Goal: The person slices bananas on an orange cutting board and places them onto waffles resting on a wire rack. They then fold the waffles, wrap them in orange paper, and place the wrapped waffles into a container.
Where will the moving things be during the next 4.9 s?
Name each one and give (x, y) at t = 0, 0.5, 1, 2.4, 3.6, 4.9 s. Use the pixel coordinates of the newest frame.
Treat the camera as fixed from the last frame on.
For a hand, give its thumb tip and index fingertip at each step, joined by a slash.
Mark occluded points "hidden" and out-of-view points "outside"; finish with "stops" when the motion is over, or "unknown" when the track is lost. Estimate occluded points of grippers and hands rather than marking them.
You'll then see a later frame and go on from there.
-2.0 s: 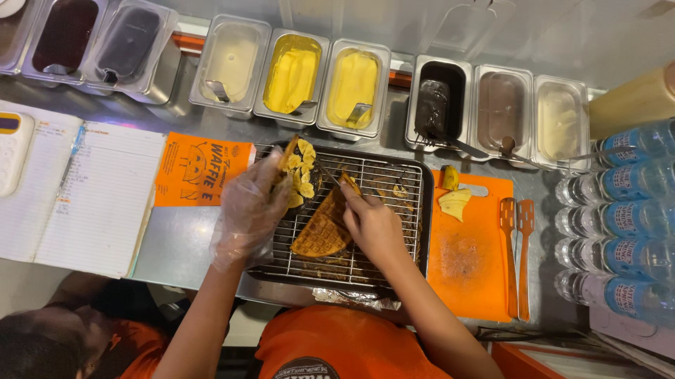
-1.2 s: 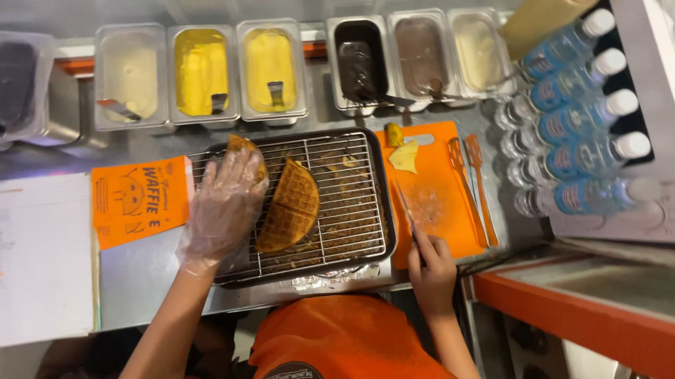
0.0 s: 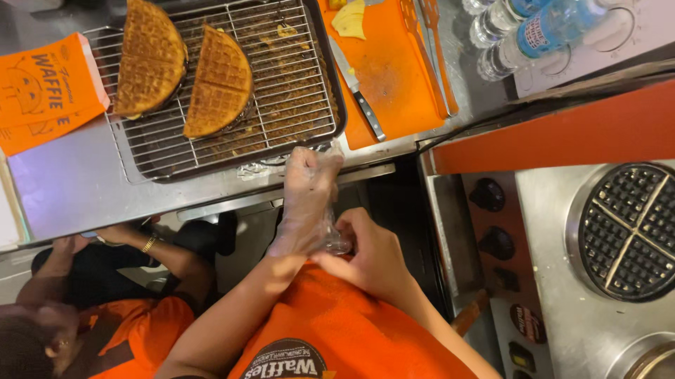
metal tongs: (430, 53) (430, 53) (430, 53) (430, 53) (430, 53) (445, 43)
orange paper waffle bag: (47, 89) (47, 89) (47, 89) (47, 89) (47, 89) (67, 102)
left hand: (338, 157)/(326, 165) (341, 170)/(361, 147) (355, 202)/(405, 197) (290, 266)/(330, 245) (306, 230)/(296, 209) (91, 87)/(56, 50)
right hand: (319, 260)/(343, 230) (408, 242)/(406, 222) (413, 220)/(413, 205) (404, 229)/(408, 232) (322, 205)/(322, 200) (425, 89)/(452, 56)

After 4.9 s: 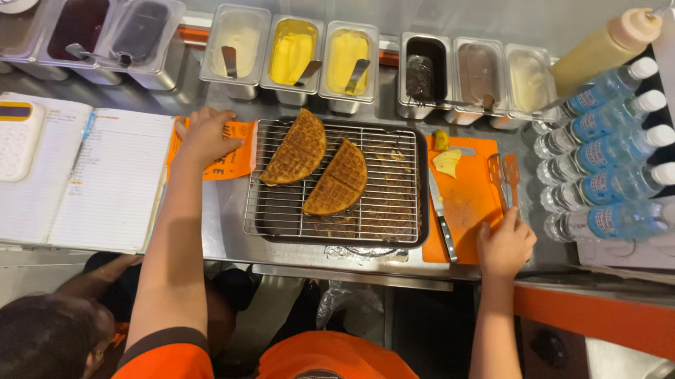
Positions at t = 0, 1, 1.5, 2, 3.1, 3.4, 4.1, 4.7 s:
metal tongs: (506, 195) (424, 214) (411, 220) (384, 254) (354, 302) (379, 279) (418, 244) (393, 213)
orange paper waffle bag: (219, 149) (217, 146) (213, 145) (240, 284) (291, 283) (342, 294) (201, 195) (236, 183)
left hand: (240, 146)/(232, 117) (235, 141)/(229, 114) (214, 123)/(210, 111) (265, 246)/(296, 199) (301, 279)/(330, 241) (348, 308)/(360, 225) (181, 195)/(136, 161) (200, 183)/(187, 143)
right hand: (487, 226)/(515, 208) (433, 247)/(432, 231) (425, 261)/(423, 240) (421, 300)/(417, 276) (384, 321)/(378, 301) (384, 321)/(375, 304) (449, 266)/(443, 268) (419, 233)/(410, 237)

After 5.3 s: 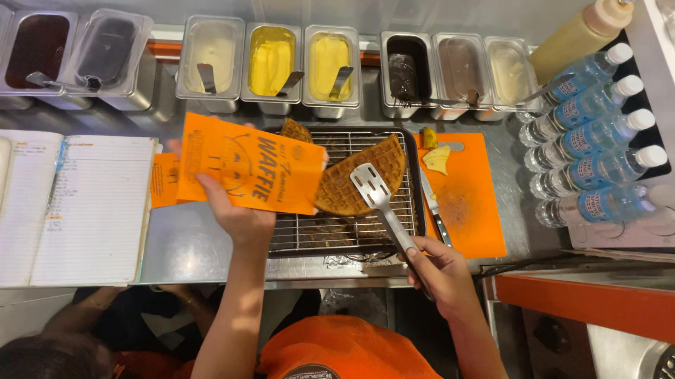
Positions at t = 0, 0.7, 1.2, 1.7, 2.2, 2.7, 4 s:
folded half-moon waffle: (359, 179) (372, 198) (349, 229) (357, 224) (361, 235) (371, 239) (377, 240)
metal tongs: (390, 223) (378, 240) (377, 252) (380, 252) (382, 255) (386, 259) (389, 260)
orange paper waffle bag: (251, 165) (293, 194) (277, 182) (295, 188) (296, 215) (307, 218) (296, 217)
left hand: (197, 176)/(180, 142) (312, 196)/(294, 175) (294, 191)/(289, 169) (282, 201)/(297, 203) (331, 200)/(336, 193) (330, 204)/(329, 201) (335, 228)/(337, 225)
right hand: (411, 252)/(402, 242) (394, 271)/(387, 259) (399, 276)/(387, 268) (399, 275)/(389, 271) (405, 281)/(399, 270) (411, 283)/(408, 269) (410, 279)/(409, 264)

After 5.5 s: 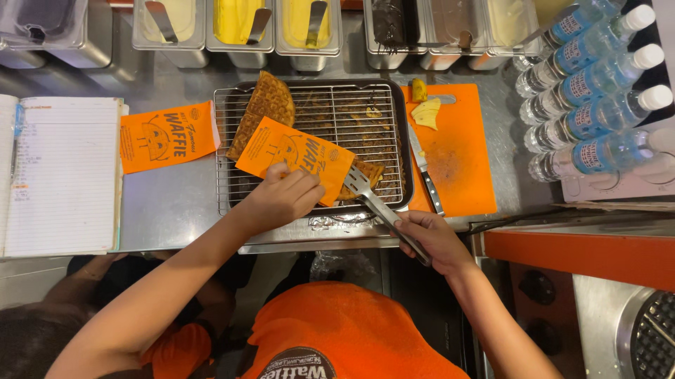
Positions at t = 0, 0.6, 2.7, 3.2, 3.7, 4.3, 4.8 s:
metal tongs: (384, 214) (384, 214) (390, 200) (409, 215) (369, 190) (332, 117) (349, 142)
left hand: (313, 191)/(316, 190) (329, 204)/(329, 211) unknown
right hand: (398, 221)/(394, 232) (396, 221)/(392, 232) (416, 244)/(423, 222) (423, 250)/(431, 232) (393, 219)/(391, 213) (362, 117)/(361, 125) (372, 152)/(370, 158)

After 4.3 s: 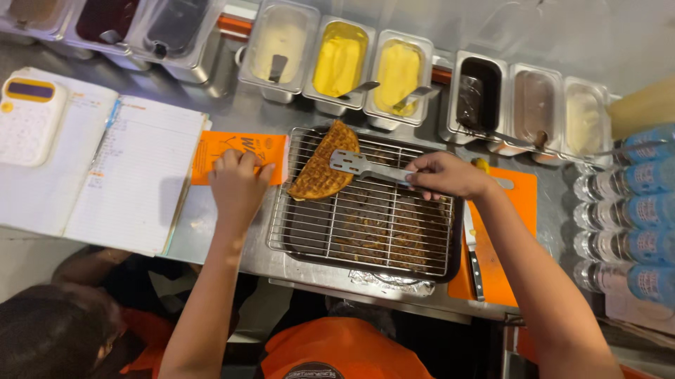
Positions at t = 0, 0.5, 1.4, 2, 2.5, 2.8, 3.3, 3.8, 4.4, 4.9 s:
folded half-moon waffle: (327, 163) (338, 167) (349, 165) (369, 168) (348, 176) (346, 181) (361, 187) (369, 189) (375, 220) (386, 239)
metal tongs: (382, 173) (392, 198) (388, 206) (401, 209) (377, 218) (368, 223) (363, 239) (377, 235) (411, 258) (430, 257)
orange paper waffle bag: (239, 158) (233, 159) (260, 160) (258, 167) (261, 158) (274, 186) (305, 188) (314, 195) (341, 219) (344, 227)
left hand: (269, 168)/(254, 163) (280, 154)/(268, 156) (283, 184)/(274, 180) (306, 188)/(279, 162) (284, 170)/(281, 171) (320, 190)/(316, 191) (337, 186)/(339, 180) (341, 167)/(338, 162) (333, 224)/(351, 195) (341, 203)/(351, 208)
right hand: (411, 180)/(406, 186) (411, 214)/(407, 219) (403, 225)/(398, 226) (414, 234)/(409, 230) (391, 246)/(386, 244) (380, 250)/(375, 246) (372, 258)/(366, 258) (393, 264)/(392, 262) (439, 295)/(444, 271) (474, 291)/(470, 269)

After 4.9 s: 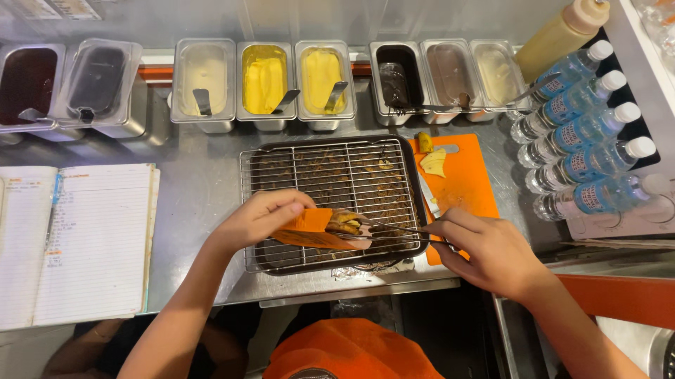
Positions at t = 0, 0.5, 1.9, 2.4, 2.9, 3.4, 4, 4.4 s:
metal tongs: (395, 234) (407, 236) (382, 220) (349, 178) stops
orange paper waffle bag: (308, 228) (328, 228) hidden hidden hidden hidden hidden hidden
yellow banana peel piece: (433, 162) (433, 162) (433, 162) (433, 162) (431, 172) (425, 195) (373, 226) (387, 225)
left hand: (300, 208)/(312, 210) (320, 230)/(326, 197) unknown
right hand: (440, 250)/(430, 231) (447, 252)/(437, 231) (380, 262)/(401, 229) (449, 250)/(461, 233) (436, 183)/(437, 166) (440, 203)/(441, 196) (387, 239)/(385, 224) (398, 236)/(401, 231)

